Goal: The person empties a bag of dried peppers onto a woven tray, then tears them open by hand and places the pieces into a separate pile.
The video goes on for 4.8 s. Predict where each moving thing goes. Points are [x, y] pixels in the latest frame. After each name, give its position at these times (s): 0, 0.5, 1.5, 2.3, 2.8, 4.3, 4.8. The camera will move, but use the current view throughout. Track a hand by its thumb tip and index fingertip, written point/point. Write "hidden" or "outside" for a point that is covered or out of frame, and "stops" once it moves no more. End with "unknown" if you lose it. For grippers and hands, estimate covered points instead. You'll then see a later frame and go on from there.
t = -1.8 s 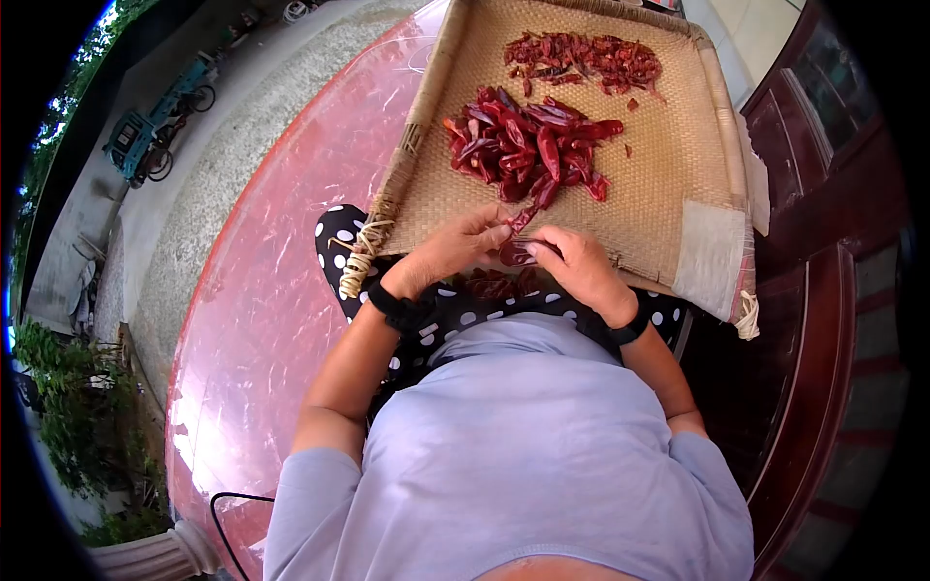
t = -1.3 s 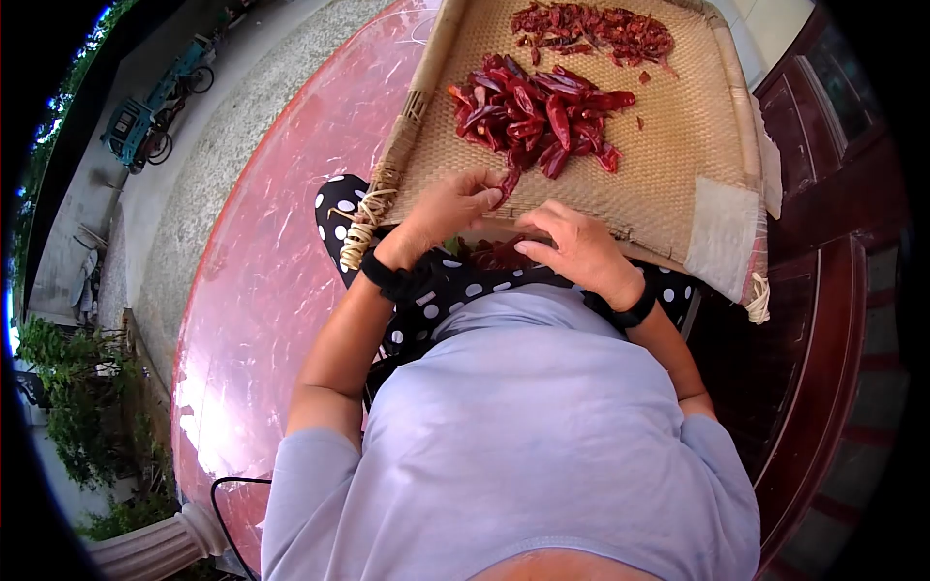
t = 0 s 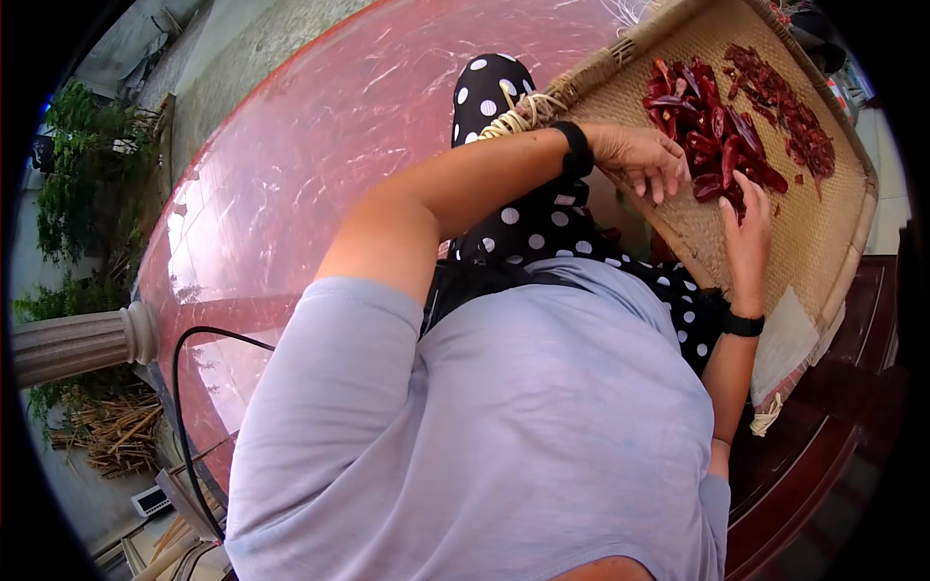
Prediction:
wrinkled dried red pepper: [708, 187] [693, 197] [687, 192] [689, 208] [655, 245] hidden hidden
left hand: [683, 178]/[682, 187] [673, 197]/[674, 203] [678, 197]/[678, 201] [631, 200]/[626, 190] [674, 192]/[691, 180] [651, 136]/[665, 122] [657, 146]/[657, 138]
right hand: [724, 200]/[735, 174] [701, 207]/[704, 185] [691, 210]/[699, 199] [721, 237]/[716, 227] [674, 255]/[672, 235] [659, 250]/[664, 230] [698, 218]/[712, 196]

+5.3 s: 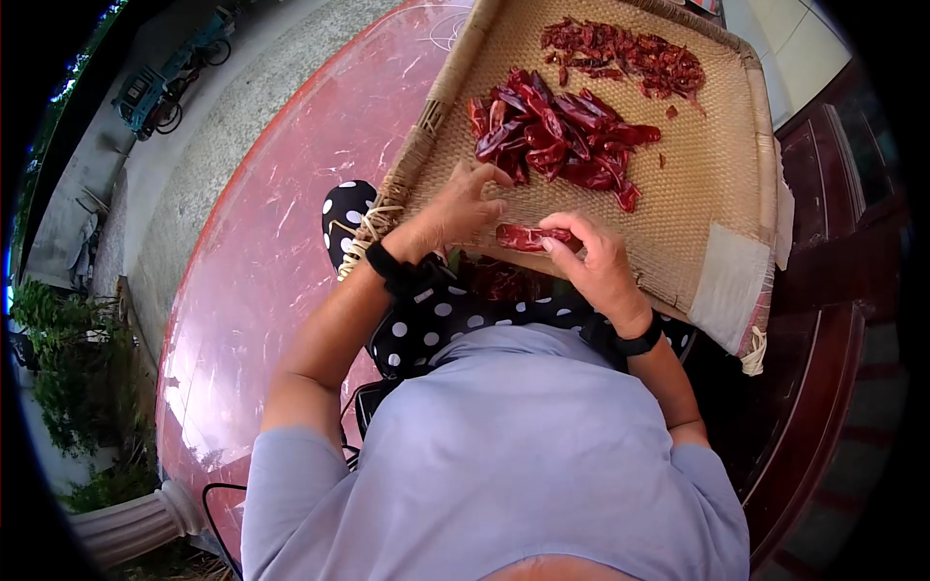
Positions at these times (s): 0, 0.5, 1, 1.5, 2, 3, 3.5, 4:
dried red pepper: hidden hidden hidden [524, 146] [512, 162] [512, 241] hidden hidden
dark red dried pepper: hidden hidden hidden hidden hidden hidden [493, 161] [546, 152]
left hand: [506, 209]/[510, 186] [504, 202]/[511, 188] [504, 203]/[500, 195] [504, 199]/[498, 195] [495, 163]/[495, 164] [497, 195]/[490, 166] [481, 164]/[483, 157] [508, 180]/[513, 165]
right hand: [548, 243]/[549, 224] [545, 251]/[542, 243] [570, 182]/[566, 171] [547, 136]/[539, 129] [532, 170]/[518, 143] [530, 246]/[510, 239] [514, 243]/[508, 236] [575, 128]/[563, 133]

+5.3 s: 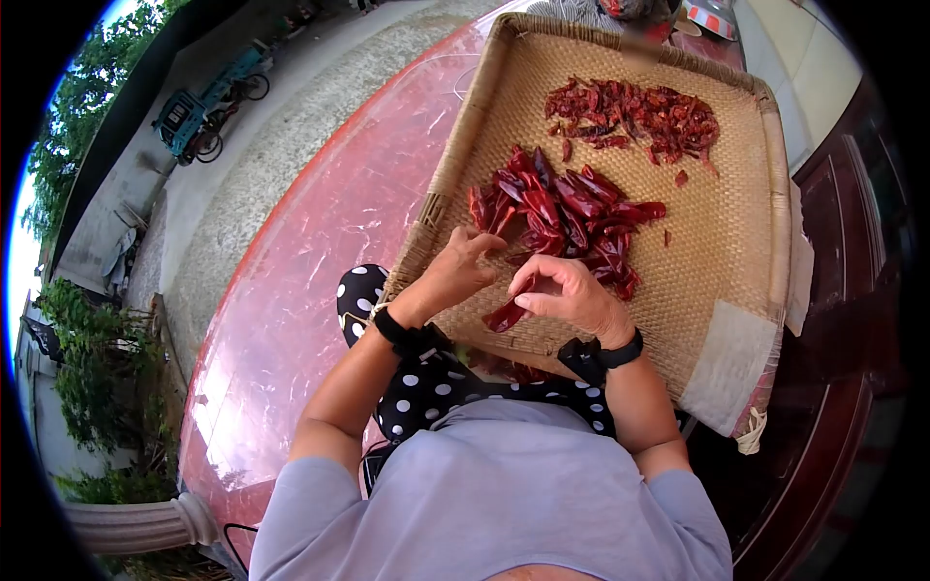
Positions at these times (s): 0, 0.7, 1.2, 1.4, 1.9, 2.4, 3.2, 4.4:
slender dried red pepper: hidden [515, 248] [503, 334] hidden hidden hidden hidden hidden
long dried red pepper: hidden hidden hidden [501, 230] [502, 268] [522, 245] [487, 330] hidden
left hand: [492, 275]/[503, 245] [496, 285]/[504, 277] [487, 276]/[507, 254] [493, 278]/[507, 252] [479, 278]/[486, 270] [502, 329]/[502, 299] [435, 344]/[439, 332] [498, 290]/[507, 265]
right hand: [520, 305]/[515, 294] [530, 254]/[529, 239] [513, 328]/[507, 320] [507, 355]/[501, 347] [521, 271]/[521, 246] [548, 244]/[539, 236] [519, 347]/[510, 332] [531, 267]/[525, 242]

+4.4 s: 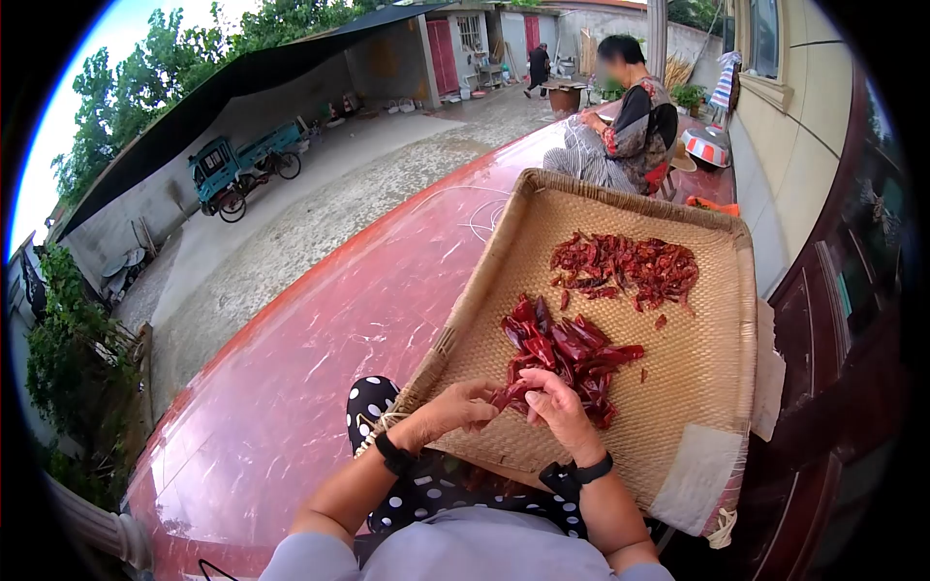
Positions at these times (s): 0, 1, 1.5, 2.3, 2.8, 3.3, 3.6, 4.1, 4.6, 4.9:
dried red pepper: [511, 394] [496, 429] hidden hidden hidden hidden hidden hidden hidden hidden
small dried red pepper: hidden [477, 393] [488, 407] [483, 471] hidden hidden hidden hidden hidden hidden
small dark red dried pepper: hidden [482, 400] [482, 390] [459, 397] [489, 454] [503, 480] hidden hidden hidden hidden
dried red pepper: hidden hidden hidden hidden hidden hidden hidden [546, 383] [537, 399] [526, 404]
left hand: [497, 413]/[506, 395] [474, 383]/[491, 375] [482, 394]/[492, 377] [456, 405]/[467, 384] [475, 462]/[504, 452] [493, 488]/[511, 480] [486, 490]/[490, 485] [491, 467]/[505, 450] [525, 417]/[523, 386] [517, 424]/[520, 402]
right hand: [526, 397]/[523, 377] [505, 433]/[500, 419] [486, 447]/[485, 436] [496, 467]/[493, 461] [551, 384]/[541, 385] [543, 393]/[556, 364] [540, 404]/[543, 374] [552, 389]/[550, 373] stops

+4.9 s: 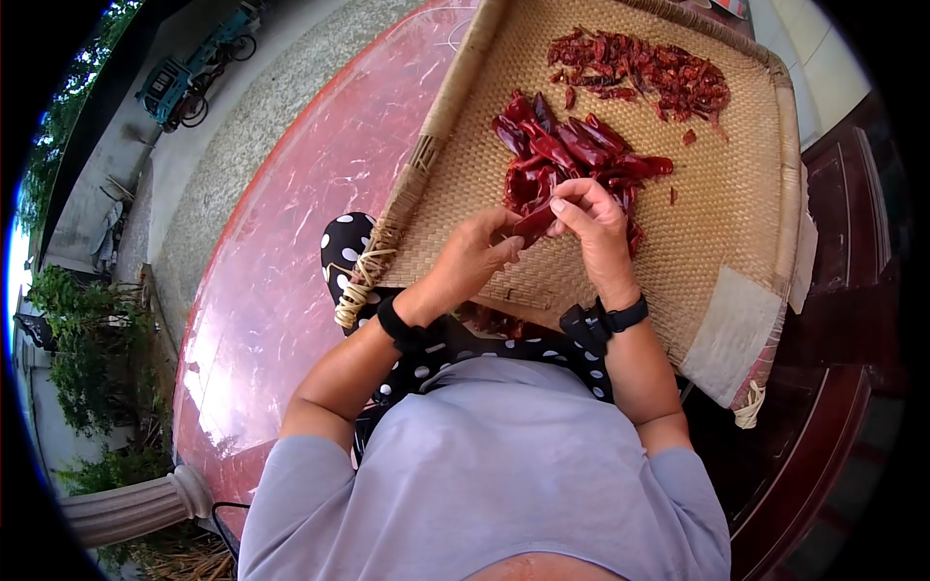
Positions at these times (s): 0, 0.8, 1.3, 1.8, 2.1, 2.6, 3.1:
dried red pepper: hidden [544, 204] [531, 235] [496, 322] hidden hidden hidden
left hand: [523, 250]/[525, 221] [489, 345]/[510, 329] [521, 217]/[514, 179] [491, 323]/[498, 314] [490, 346]/[511, 338] [491, 356]/[516, 346] [494, 355]/[519, 346]
right hand: [560, 198]/[556, 186] [546, 213]/[545, 186] [538, 217]/[534, 202] [529, 227]/[520, 193] [522, 237]/[511, 204] [538, 209]/[540, 182] [553, 204]/[562, 172]

